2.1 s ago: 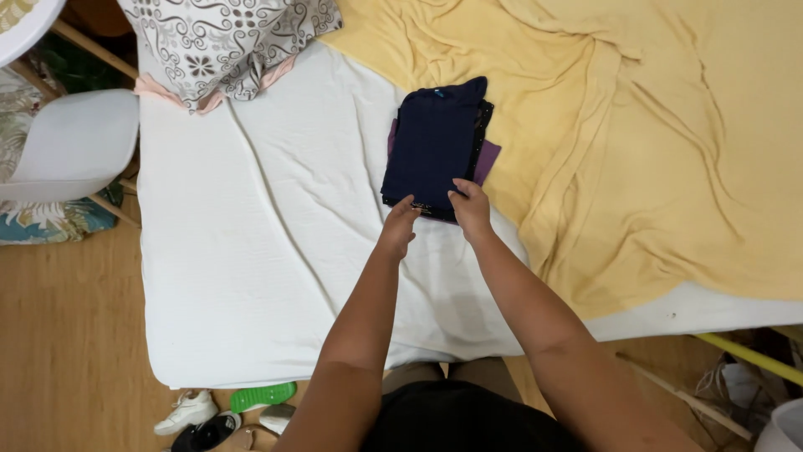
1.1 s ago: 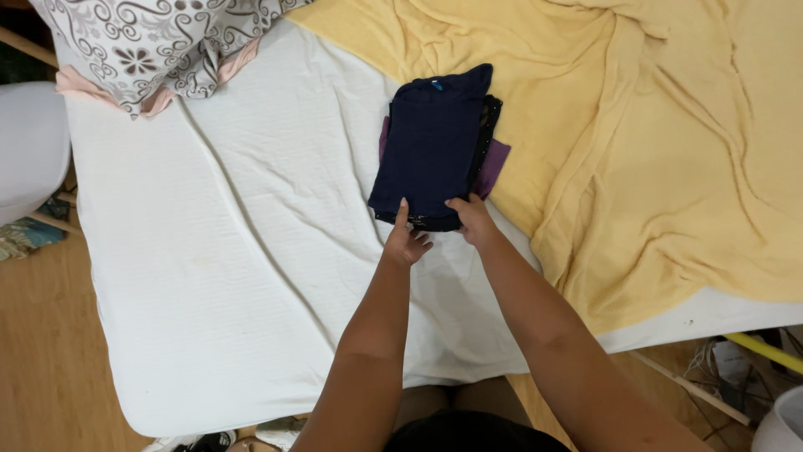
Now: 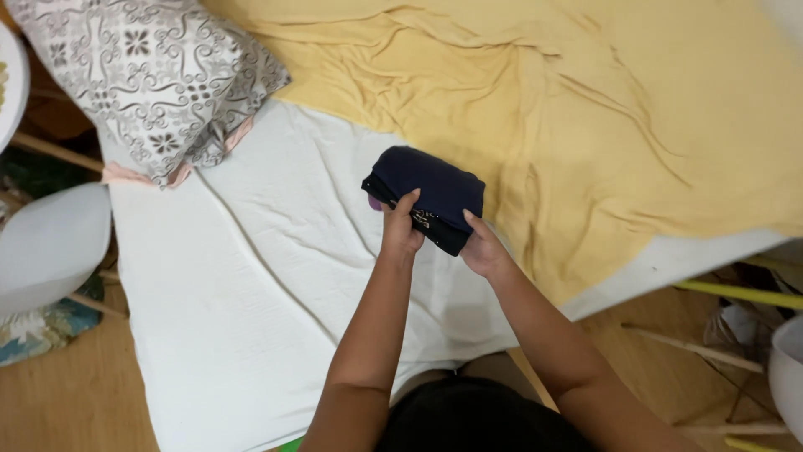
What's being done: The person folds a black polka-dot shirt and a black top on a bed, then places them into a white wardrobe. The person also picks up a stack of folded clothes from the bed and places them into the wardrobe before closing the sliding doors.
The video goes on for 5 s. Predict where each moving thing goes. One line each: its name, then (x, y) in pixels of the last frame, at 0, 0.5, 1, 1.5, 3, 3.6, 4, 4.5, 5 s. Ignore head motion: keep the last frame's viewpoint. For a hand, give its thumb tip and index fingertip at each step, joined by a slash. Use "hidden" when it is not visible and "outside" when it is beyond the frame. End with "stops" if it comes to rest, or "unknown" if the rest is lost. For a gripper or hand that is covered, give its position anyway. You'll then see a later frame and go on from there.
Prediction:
stack of folded clothes with navy top: (427, 196) (575, 232) outside outside outside outside outside outside outside
left hand: (417, 192)/(398, 175) (544, 231)/(557, 214) (734, 307)/(738, 282) outside outside outside outside outside outside
right hand: (468, 211)/(452, 202) (689, 277)/(642, 223) outside outside outside outside outside outside outside

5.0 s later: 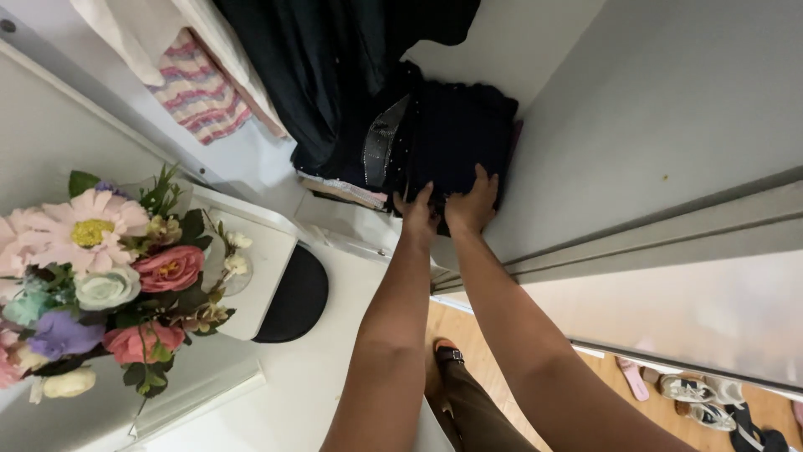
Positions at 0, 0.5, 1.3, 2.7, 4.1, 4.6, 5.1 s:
stack of folded clothes with navy top: (462, 144) (474, 165) (488, 205) hidden hidden hidden hidden
white sliding wardrobe door with brass lock: (690, 314) (690, 314) (690, 314) (661, 163) (583, 158) (583, 176) (576, 184)
left hand: (431, 187)/(398, 191) (450, 200)/(437, 190) (446, 278)/(430, 245) (618, 432)/(576, 372) (659, 234)/(524, 212) (669, 228)/(525, 216) (658, 238)/(523, 227)
right hand: (458, 191)/(478, 167) (431, 234)/(474, 203) (459, 297)/(455, 255) (735, 424)/(752, 427) (725, 330)/(763, 303) (737, 362)/(796, 334) (742, 363)/(781, 331)

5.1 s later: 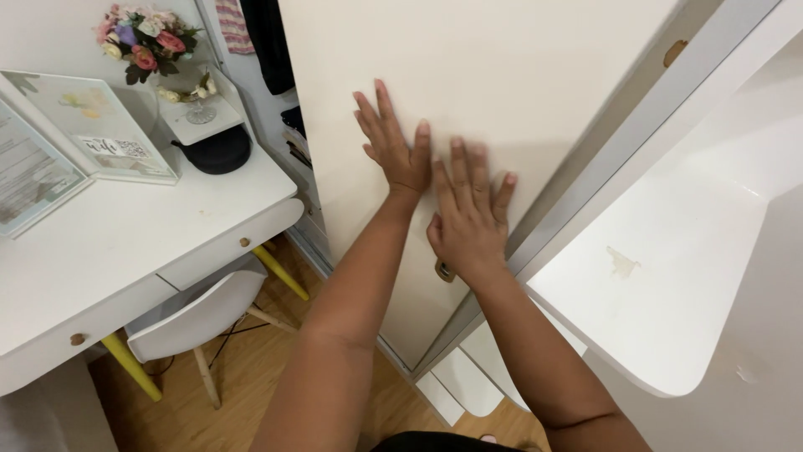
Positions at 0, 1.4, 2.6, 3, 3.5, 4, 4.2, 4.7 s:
white sliding wardrobe door with brass lock: (439, 132) (434, 160) (428, 159) (411, 157) (409, 175) (413, 183) (413, 180) (432, 191)
plain white sliding wardrobe door: hidden (651, 149) (644, 137) (569, 135) (559, 166) (580, 182) (587, 181) hidden
left hand: (430, 121)/(377, 85) (583, 208)/(574, 147) (619, 224)/(594, 130) (569, 171)/(538, 105) (543, 224)/(506, 144) (542, 269)/(513, 191) (540, 271)/(513, 199) (550, 271)/(540, 221)
right hand: (445, 212)/(441, 154) (472, 258)/(541, 231) (472, 264)/(547, 254) (464, 252)/(519, 234) (440, 274)/(499, 265) (443, 272)/(500, 261) (439, 277)/(494, 271) (465, 288)/(511, 288)

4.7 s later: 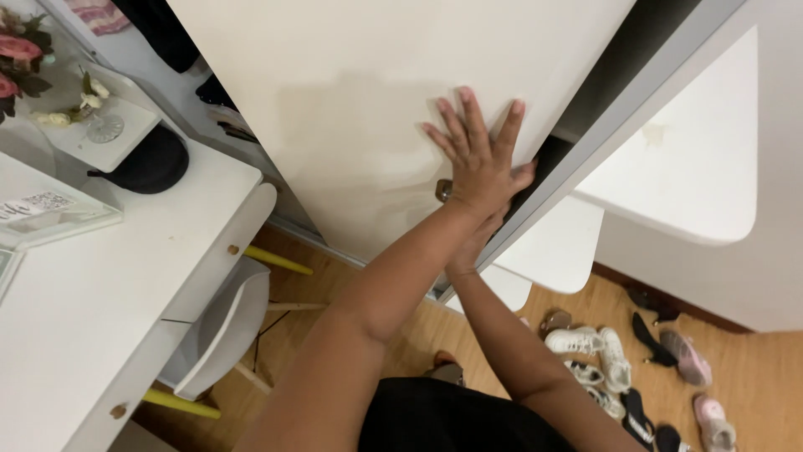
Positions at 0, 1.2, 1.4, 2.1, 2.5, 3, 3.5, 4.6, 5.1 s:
white sliding wardrobe door with brass lock: (389, 113) (388, 104) (382, 106) (397, 121) (393, 118) (399, 118) (404, 115) (405, 146) (390, 146)
left hand: (535, 156)/(521, 105) (533, 169)/(526, 122) (529, 167)/(527, 125) (529, 207)/(554, 188) (514, 208)/(522, 194) (494, 229)/(530, 209) (509, 221)/(518, 211) (264, 115)/(261, 102) (249, 120)/(257, 101)
right hand: (455, 201)/(499, 187) (459, 223)/(477, 220) (462, 221)/(479, 219) (480, 216)/(494, 209) (475, 224)/(507, 206) (469, 226)/(489, 211) (476, 236)/(489, 230) (522, 216)/(568, 222) (513, 232)/(549, 214)

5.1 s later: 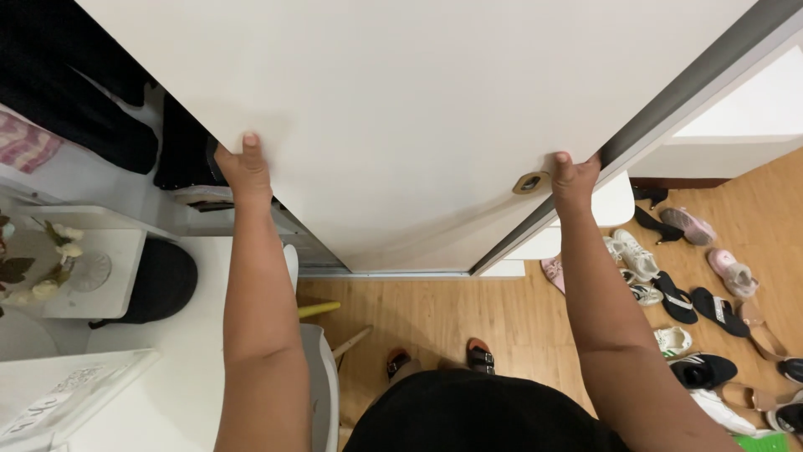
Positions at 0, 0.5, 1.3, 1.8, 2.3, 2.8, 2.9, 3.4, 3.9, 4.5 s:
white sliding wardrobe door with brass lock: (408, 113) (425, 80) (457, 77) (459, 73) (455, 65) (447, 66) (436, 60) (449, 46) (479, 48) (424, 60)
left hand: (250, 135)/(239, 112) (279, 117)/(256, 98) (335, 107)/(315, 107) (340, 107)/(320, 103) (349, 111)/(326, 108) (340, 122)/(324, 114) (338, 126)/(319, 123) (332, 99)/(308, 94) (364, 74)/(303, 83) (577, 54)/(516, 3)
right hand: (560, 156)/(574, 128) (578, 132)/(591, 104) (623, 90)/(601, 98) (581, 110)/(585, 119) (583, 115)/(575, 124) (576, 128)/(568, 136) (573, 131)/(566, 135) (577, 106)/(604, 90) (618, 88)/(627, 74) (506, 117)/(508, 83)

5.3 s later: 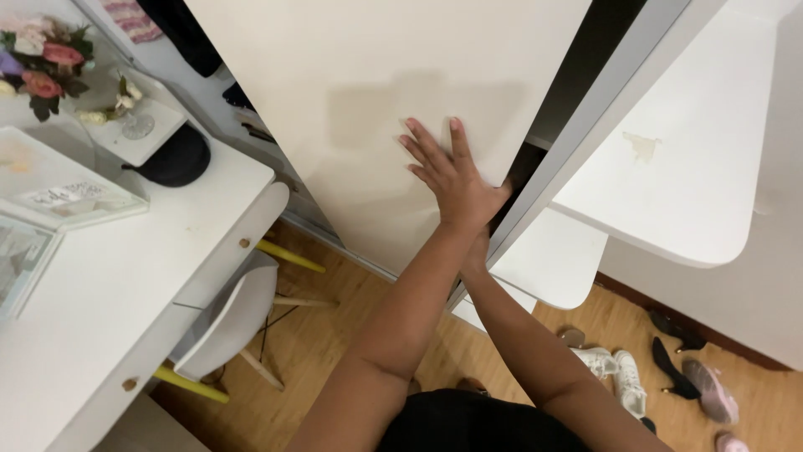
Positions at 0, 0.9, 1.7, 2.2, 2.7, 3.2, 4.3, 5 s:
white sliding wardrobe door with brass lock: (383, 113) (425, 166) (414, 157) (364, 137) (336, 97) (309, 40) stops
plain white sliding wardrobe door: hidden (539, 125) (579, 112) (579, 112) (579, 112) (560, 50) (571, 91) (553, 75)
left hand: (517, 172)/(451, 120) (542, 188)/(475, 124) (520, 175)/(455, 98) (481, 158)/(409, 83) (466, 117)/(390, 44) (495, 92)/(497, 51) (519, 122)/(507, 78) (502, 133)/(510, 103)
right hand: (448, 214)/(466, 191) (444, 232)/(477, 216) (428, 254)/(482, 211) (426, 221)/(454, 187) (516, 192)/(547, 170) (492, 131)/(509, 98) (482, 202)/(468, 181) (460, 204)/(441, 184)

